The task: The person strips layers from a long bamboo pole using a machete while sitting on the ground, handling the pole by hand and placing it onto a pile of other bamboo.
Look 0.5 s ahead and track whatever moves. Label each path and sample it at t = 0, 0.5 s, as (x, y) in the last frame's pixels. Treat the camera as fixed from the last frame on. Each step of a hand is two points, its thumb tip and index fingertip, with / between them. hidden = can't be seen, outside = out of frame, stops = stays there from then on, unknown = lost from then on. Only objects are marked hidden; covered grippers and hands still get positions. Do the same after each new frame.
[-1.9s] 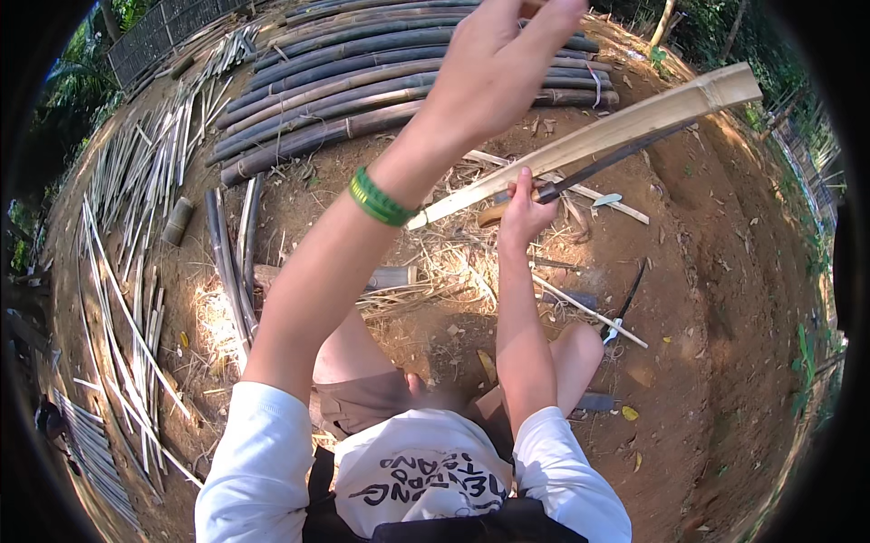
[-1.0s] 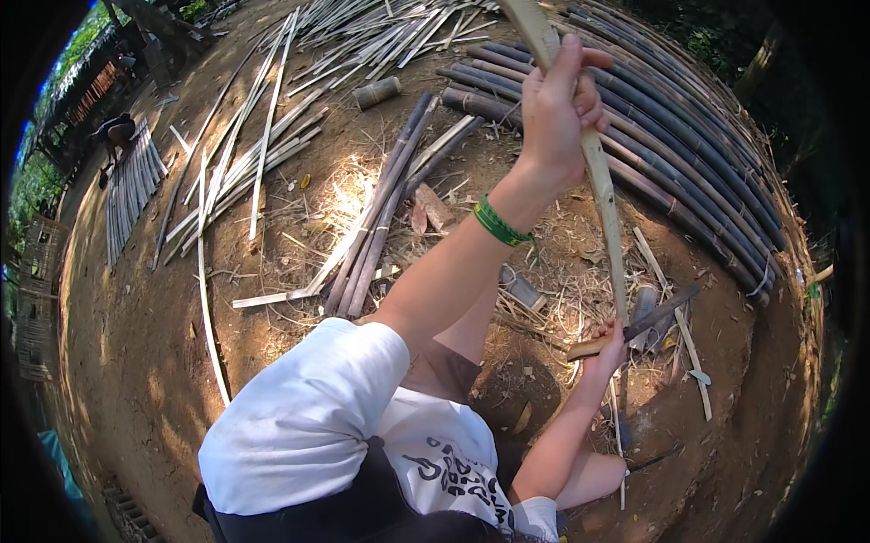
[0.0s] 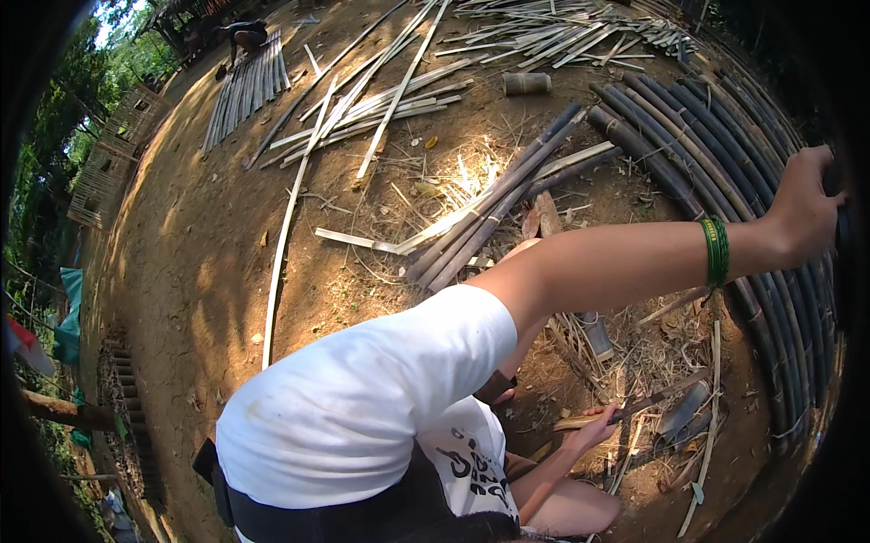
split bamboo strip: (700, 293) (736, 289)

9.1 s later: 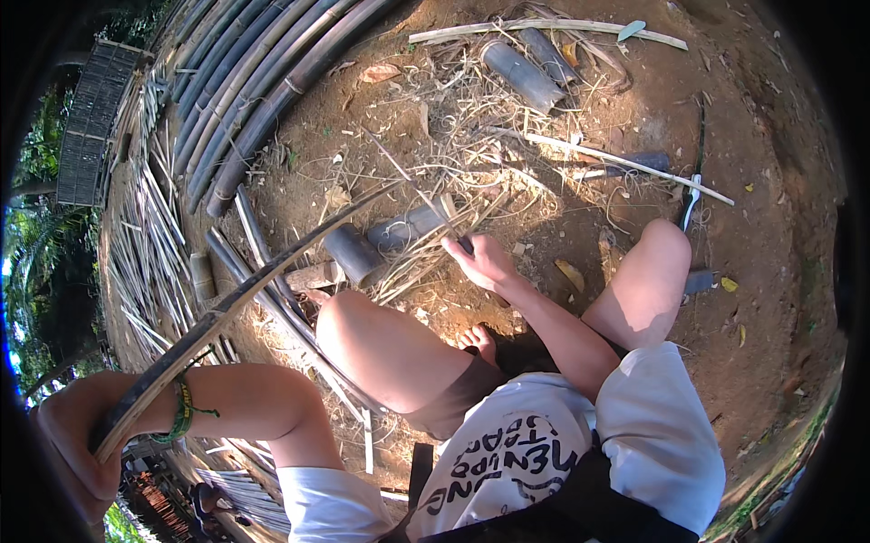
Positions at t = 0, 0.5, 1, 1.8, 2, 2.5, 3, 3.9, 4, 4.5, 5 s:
split bamboo strip: hidden hidden (226, 291) (211, 151) (209, 157) (210, 160) (200, 166) (168, 197) (178, 182) (181, 190) (186, 182)
machete: (424, 198) (432, 202) (437, 204) (331, 186) (402, 229) (395, 195) (432, 219) (462, 210) (456, 212) (428, 210) (440, 206)
right hand: (443, 248)/(463, 262) (448, 237)/(467, 252) (463, 243)/(479, 257) (378, 267)/(395, 274) (405, 249)/(419, 257) (415, 255)/(425, 261) (436, 248)/(448, 263) (468, 246)/(480, 265) (458, 248)/(468, 267) (428, 235)/(445, 257) (436, 234)/(455, 258)

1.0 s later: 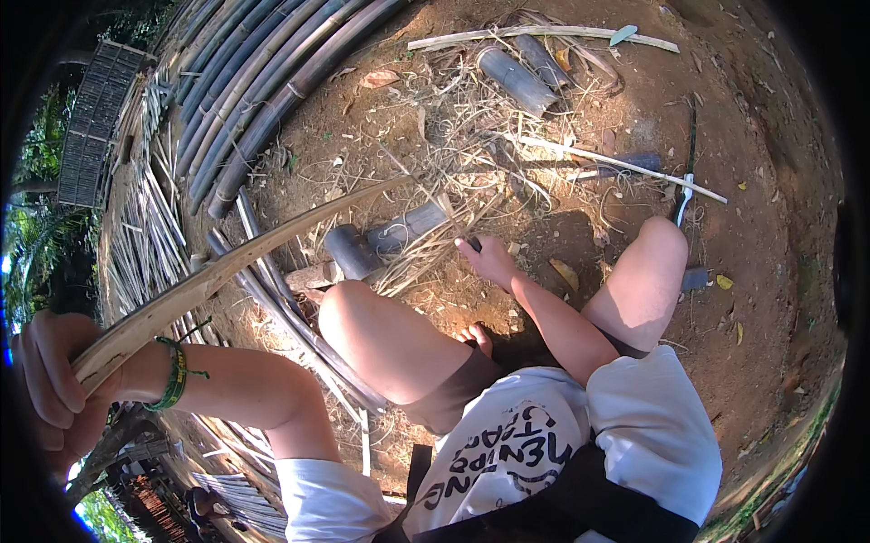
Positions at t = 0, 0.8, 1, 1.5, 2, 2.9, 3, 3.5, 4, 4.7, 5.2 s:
split bamboo strip: (231, 266) (223, 137) (221, 142) (221, 146) (211, 152) (180, 177) (190, 164) (190, 177) (196, 168) (194, 162) (198, 173)
machete: (435, 204) (334, 179) (400, 224) (394, 193) (430, 217) (459, 209) (453, 210) (427, 209) (437, 206) (419, 212) (415, 218)
right hand: (460, 241)/(476, 256) (377, 256)/(393, 265) (403, 243)/(417, 252) (412, 251)/(423, 257) (433, 245)/(445, 261) (464, 244)/(477, 264) (455, 245)/(465, 265) (425, 233)/(442, 255) (434, 233)/(452, 257) (426, 243)/(442, 266) (422, 249)/(437, 268)

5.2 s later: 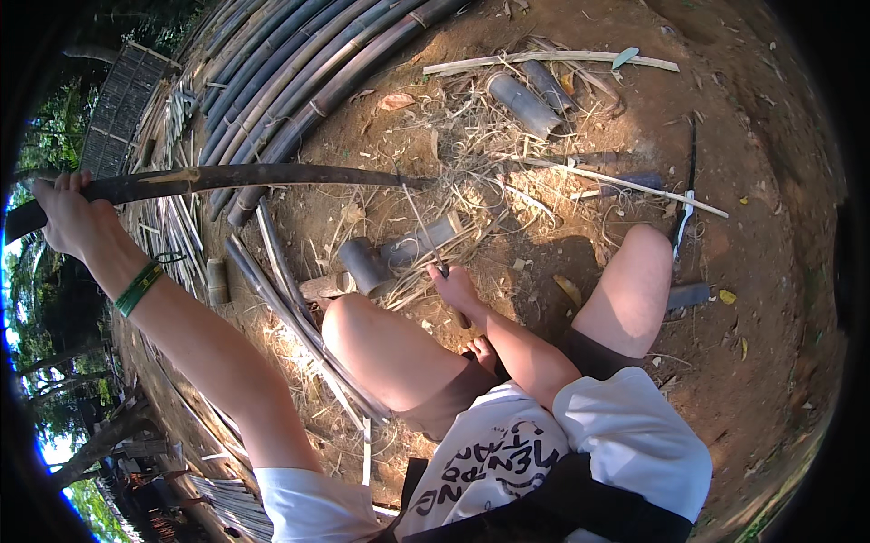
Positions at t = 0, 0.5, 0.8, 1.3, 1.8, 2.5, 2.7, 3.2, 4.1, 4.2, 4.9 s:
split bamboo strip: (228, 175) (225, 180) (228, 179) (229, 178) (228, 177) (212, 210) (213, 234) (170, 326) (277, 315) (277, 315) hidden
machete: (426, 233) (428, 231) (429, 226) (433, 230) (438, 235) (472, 244) (476, 244) (480, 235) (470, 251) (473, 246) (533, 199)
left hand: (44, 174)/(58, 184) (47, 191)/(62, 200) (48, 195)/(64, 200) (50, 197)/(67, 211) (83, 243)/(63, 225) (67, 261)/(81, 262) (80, 292)/(91, 283) (145, 436)/(139, 421) (330, 353)/(340, 351) (332, 345)/(340, 343) (396, 270)/(374, 266)
right hand: (432, 264)/(445, 283) (436, 266)/(450, 282) (431, 261)/(446, 277) (437, 269)/(448, 285) (442, 271)/(453, 284) (483, 281)/(496, 291) (487, 283)/(500, 292) (499, 286)/(512, 290) (503, 299)/(512, 289) (502, 296)/(511, 286) (539, 278)/(543, 257)

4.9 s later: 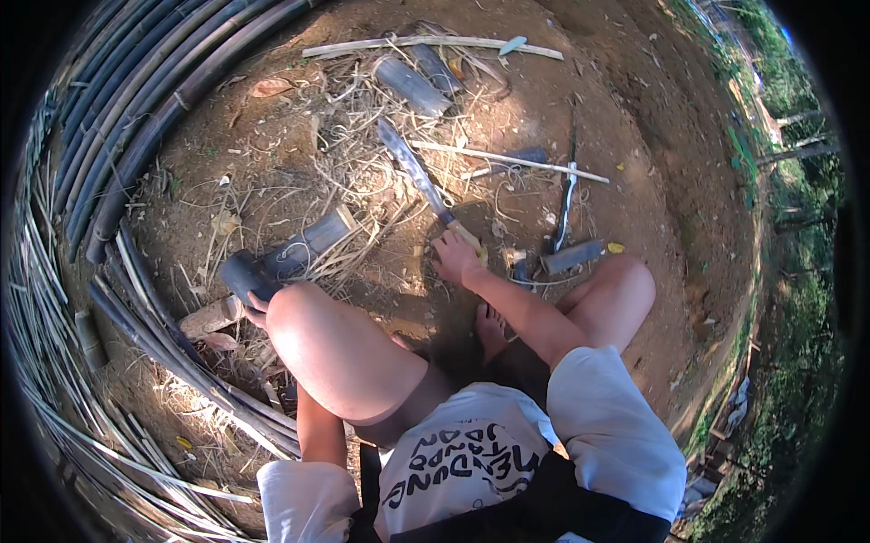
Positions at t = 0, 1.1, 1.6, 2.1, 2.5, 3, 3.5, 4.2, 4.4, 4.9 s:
split bamboo strip: (435, 41) (435, 41) (435, 41) (435, 41) (435, 41) (436, 41) (454, 23) outside outside outside
thin bamboo sliver: hidden hidden hidden hidden hidden hidden (451, 18) (203, 45) hidden hidden
left hand: (284, 282)/(260, 281) (287, 306)/(256, 309) (283, 295)/(248, 299) (280, 301)/(244, 305) (279, 306)/(245, 306) (283, 303)/(245, 303) (279, 288)/(238, 295) (215, 85)/(214, 79) (151, 129)/(116, 136) (223, 193)/(216, 165)
right hand: (440, 263)/(440, 242) (507, 282)/(509, 289) (486, 232)/(487, 232) (491, 123)/(495, 120) (467, 59)/(464, 46) (468, 52)/(468, 41) (453, 22)/(451, 25) (248, 17)/(248, 5) (256, 17)/outside outside

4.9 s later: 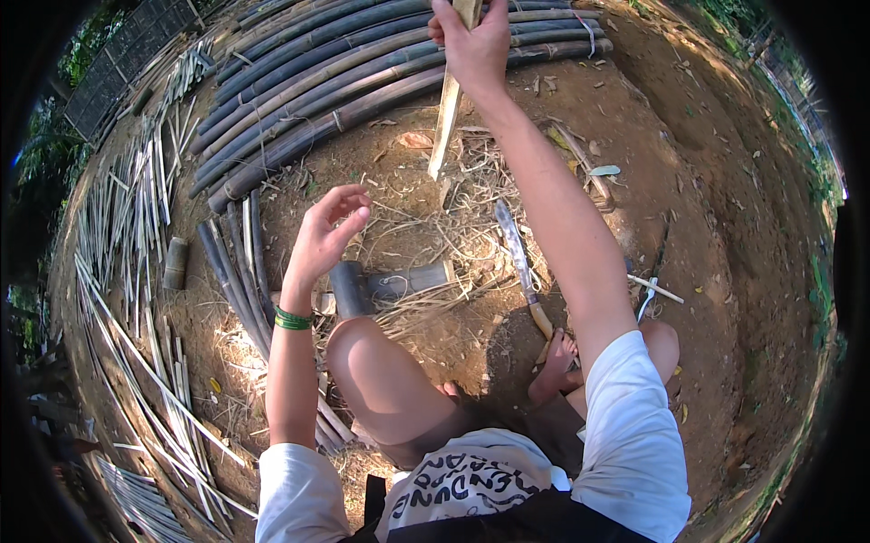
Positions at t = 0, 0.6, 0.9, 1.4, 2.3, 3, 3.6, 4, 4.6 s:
machete: (521, 265) (521, 265) (521, 265) (520, 263) (496, 256) (496, 238) (390, 195) (383, 204) (385, 215)
split bamboo strip: (459, 48) (335, 125) (295, 185) (302, 154) (401, 75) (363, 90) (412, 180) (400, 247) (409, 263)
left hand: (366, 211)/(365, 190) (158, 295)/(188, 211) (79, 286)/(102, 227) (139, 85)/(173, 50) outside outside unknown
right hand: (441, 0)/(459, 1) (394, 87)/(385, 92) (363, 144)/(353, 150) (520, 315)/(537, 302) (491, 306)/(504, 300) (491, 289)/(493, 299) (460, 316)/(468, 315) (465, 317)/(473, 324) (462, 304)/(468, 312)

